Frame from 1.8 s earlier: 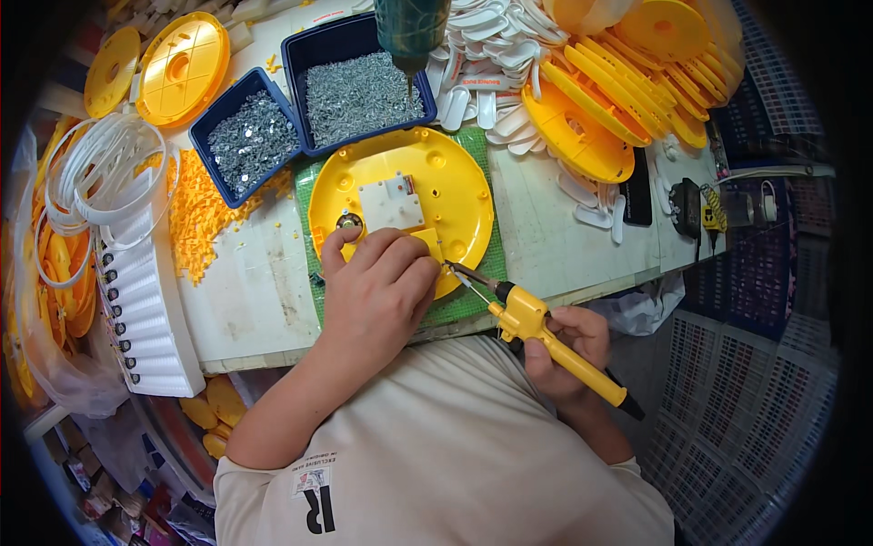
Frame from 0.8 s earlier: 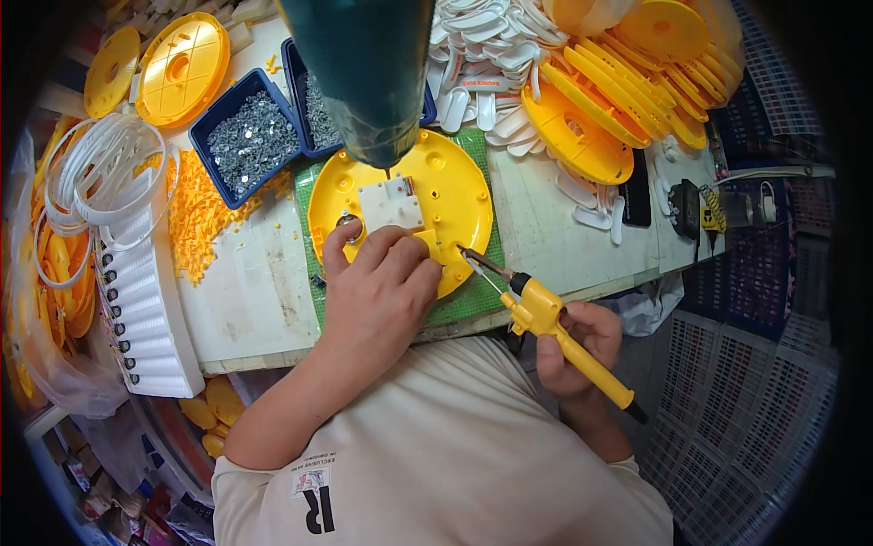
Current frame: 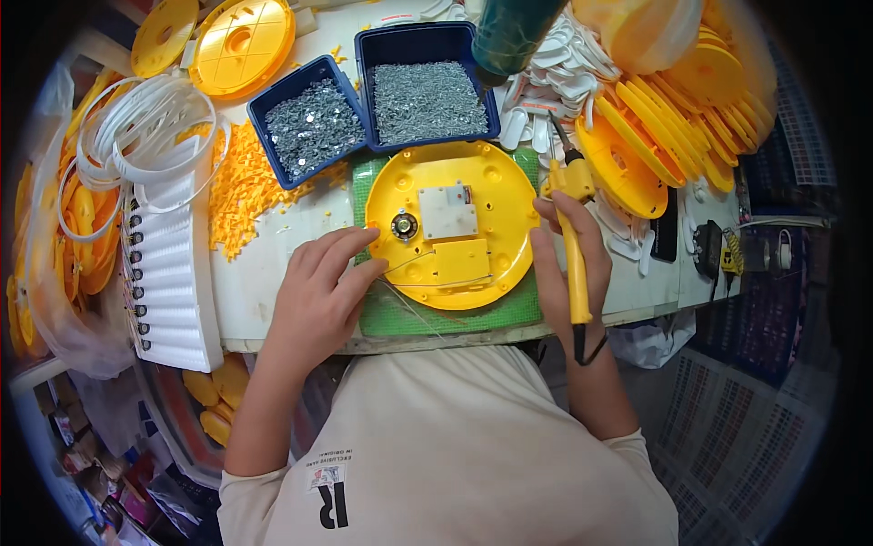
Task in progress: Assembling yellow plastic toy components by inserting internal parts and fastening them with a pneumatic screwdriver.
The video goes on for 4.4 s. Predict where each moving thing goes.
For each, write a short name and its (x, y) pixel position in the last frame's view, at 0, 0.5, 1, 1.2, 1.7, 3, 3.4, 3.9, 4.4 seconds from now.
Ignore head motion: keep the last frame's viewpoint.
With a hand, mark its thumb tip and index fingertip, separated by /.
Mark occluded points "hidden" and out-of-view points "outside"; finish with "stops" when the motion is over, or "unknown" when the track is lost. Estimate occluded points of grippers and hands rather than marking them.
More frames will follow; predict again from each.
yellow soldering iron: (573, 225) (551, 222) (545, 221) (543, 222) (546, 263) (552, 314) stops
round yellow toy base with electronics: (453, 225) (453, 227) (448, 229) (448, 229) (444, 267) (447, 268) (449, 268) (449, 267) hidden
thin electrical wire: (416, 284) (416, 272) (420, 263) (418, 269) (351, 283) (444, 328) (443, 328) (442, 328) hidden
left hand: (357, 288)/(379, 264) (368, 274)/(366, 263) (368, 269)/(352, 257) (360, 256)/(346, 256) (253, 218)/(259, 204) (430, 249)/(423, 242) (434, 246)/(425, 244) (437, 243)/(427, 244) unknown
right hand: (537, 234)/(554, 195) (523, 231)/(535, 189) (534, 233)/(530, 191) (537, 236)/(530, 193) (532, 276)/(532, 236) (548, 323)/(565, 272) (535, 334)/(549, 287) (537, 333)/(551, 286) (547, 331)/(561, 280)

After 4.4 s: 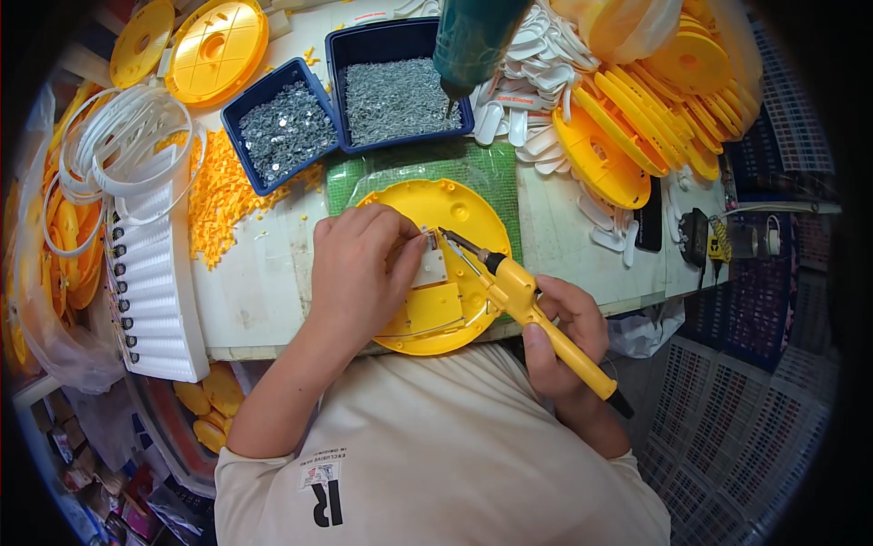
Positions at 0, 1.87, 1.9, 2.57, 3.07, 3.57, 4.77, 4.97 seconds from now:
yellow soldering iron: (532, 314) (562, 277) (562, 277) (560, 277) (588, 276) (739, 342) (736, 280) (736, 280)
right hand: (530, 328)/(541, 275) (565, 274)/(556, 263) (564, 274)/(556, 263) (562, 274)/(554, 263) (595, 275)/(585, 261) (743, 337)/(741, 327) (387, 339)/(382, 322) (362, 337)/(344, 316)

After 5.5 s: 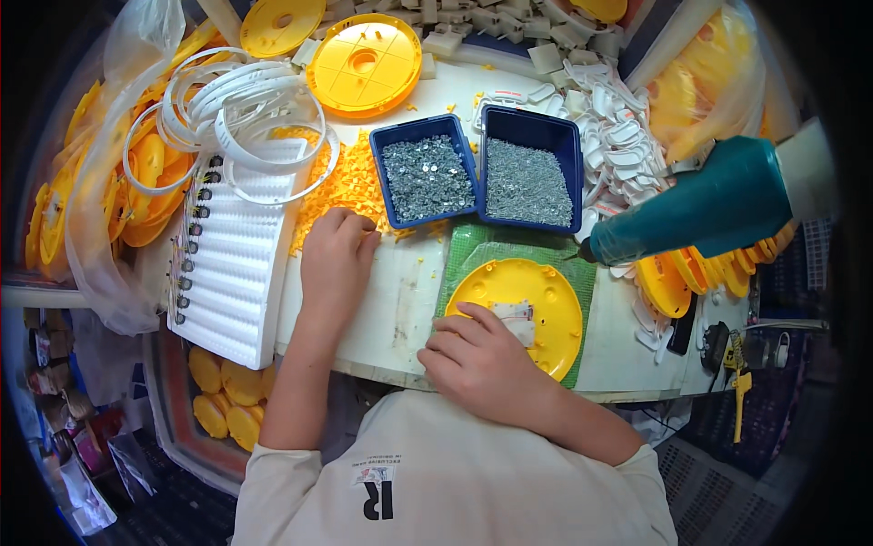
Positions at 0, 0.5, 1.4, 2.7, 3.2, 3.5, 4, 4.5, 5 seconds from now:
small yellow plastic switch piece: hidden (346, 228) (449, 319) (445, 324) hidden hidden hidden hidden hidden
white plastic label plate: hidden hidden hidden hidden hidden hidden (565, 272) (509, 250) (507, 260)
left hand: (372, 238)/(367, 232) (360, 231)/(349, 229) (447, 331)/(443, 313) (443, 329)/(447, 304) (433, 333)/(464, 322) (454, 345)/(467, 315) (472, 346)/(468, 301) stops
right hand: (439, 375)/(431, 356) (465, 357)/(457, 339) (468, 342)/(462, 319) (488, 333)/(487, 298) (570, 271)/(577, 249) (580, 235)/(592, 227) (578, 289)/(572, 277) (531, 256)/(523, 242) (532, 272)/(525, 261)

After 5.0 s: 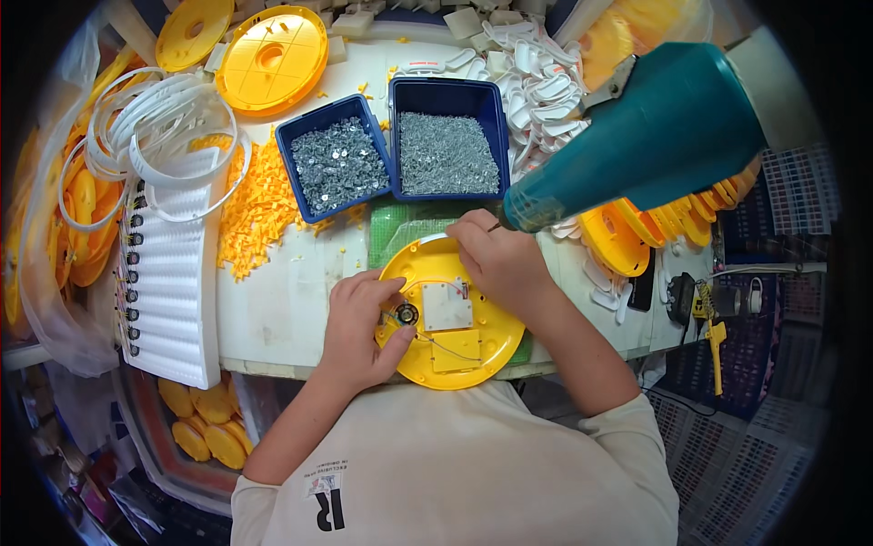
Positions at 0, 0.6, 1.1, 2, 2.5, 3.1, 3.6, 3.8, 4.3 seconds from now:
round yellow toy base with electronics: (452, 311) (443, 298) (455, 298) (470, 251) stops
white plastic label plate: (436, 238) (452, 225) stops
round yellow toy cover with center hole: hidden hidden hidden (481, 323) (390, 347) (411, 333) (402, 307) (383, 327) (410, 315)
white plastic ring: hidden hidden hidden hidden hidden (133, 67) (274, 326) (343, 368) (410, 321)
left hand: (408, 329)/(400, 282) (388, 311)/(385, 269) (411, 311)/(404, 270) (446, 472)/(488, 383) (299, 326)/(309, 264) (75, 111)/(91, 93) (187, 214)/(205, 205) (386, 327)/(365, 294) (138, 409)/(123, 334)
right hand: (466, 247)/(458, 236) (663, 193)/(670, 186) (676, 169)/(679, 170) (486, 466)/(496, 458) (470, 295)/(445, 270) (501, 293)/(472, 276) (492, 283)/(465, 261) (470, 300)/(443, 281) (485, 283)/(441, 260)

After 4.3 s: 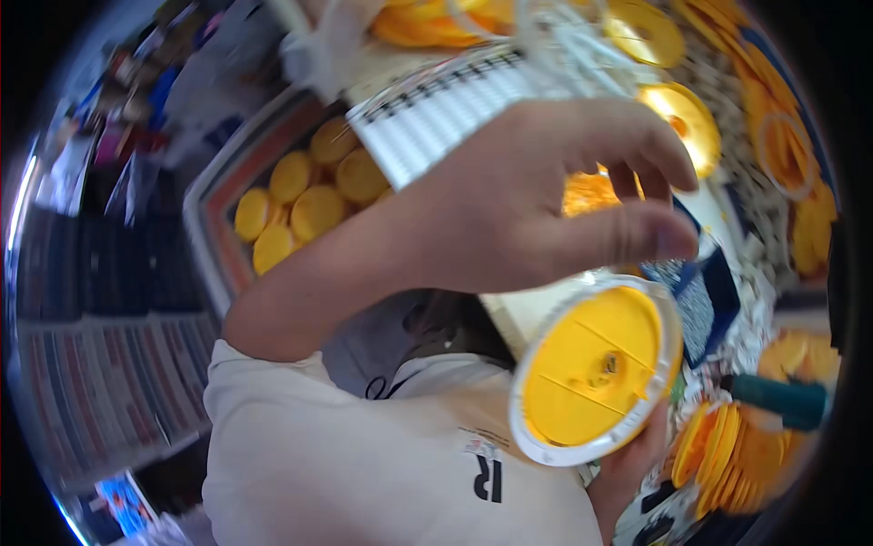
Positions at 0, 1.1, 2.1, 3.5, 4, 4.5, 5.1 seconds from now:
round yellow toy base with electronics: (643, 369) (643, 369) (643, 369) (643, 369) (597, 357) (606, 392) (609, 393)
round yellow toy cover with center hole: (600, 367) (591, 387) (596, 378) (628, 373) (638, 404) (622, 388) (622, 388)
white plastic ring: (595, 370) (585, 390) (593, 381) (629, 373) hidden hidden hidden
left hand: (671, 262)/(666, 201) (548, 296)/(581, 338) (537, 278)/(573, 302) (613, 304)/(614, 301) (588, 331)/(599, 314) (593, 340)/(605, 326) (593, 339)/(607, 330)
right hand: (663, 398)/(649, 361) (646, 385)/(666, 375) (656, 393)/(672, 379) (654, 416)/(649, 376) (626, 428)/(644, 424) (612, 404)/(635, 390) (608, 405)/(630, 388)

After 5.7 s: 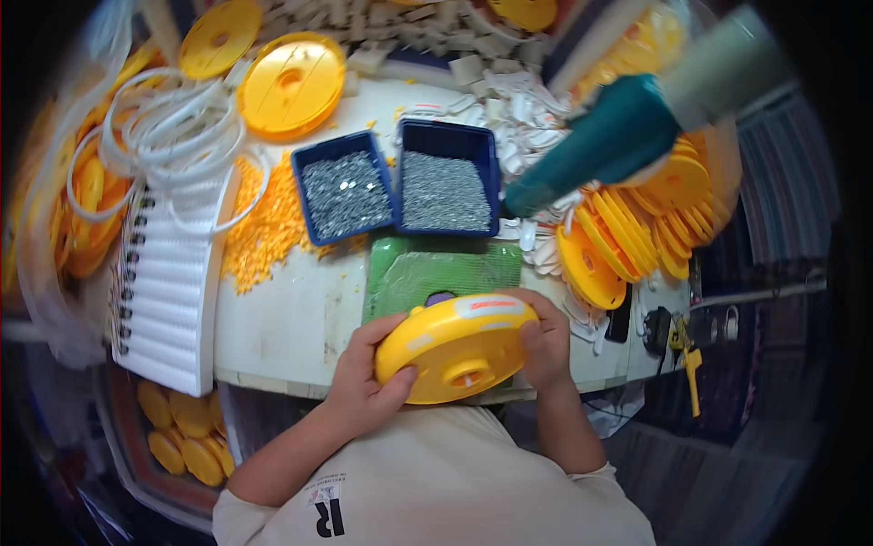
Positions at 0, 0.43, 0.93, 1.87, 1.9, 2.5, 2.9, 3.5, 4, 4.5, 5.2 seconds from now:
round yellow toy base with electronics: (456, 341) (460, 316) (438, 310) (446, 312) stops
white plastic label plate: (490, 306) (476, 349) hidden hidden hidden hidden hidden hidden hidden hidden hidden
left hand: (411, 369)/(398, 319) (422, 373)/(419, 291) (398, 364)/(407, 350) (428, 202)/(422, 193) (427, 202)/(421, 193) (414, 259)/(412, 248) (410, 341)/(411, 329) (407, 280)/(413, 265) (420, 207)/(417, 199) (421, 235)/(416, 227) (405, 261)/(409, 251)
right hand: (525, 326)/(505, 298) (507, 376)/(514, 302) (490, 321)/(492, 305) (503, 239)/(504, 227) (504, 248)/(506, 237) (484, 313)/(486, 307) (498, 300)/(498, 290) (453, 206)/(457, 197) (486, 231)/(489, 225) (489, 259)/(488, 255) (474, 226)/(473, 213)

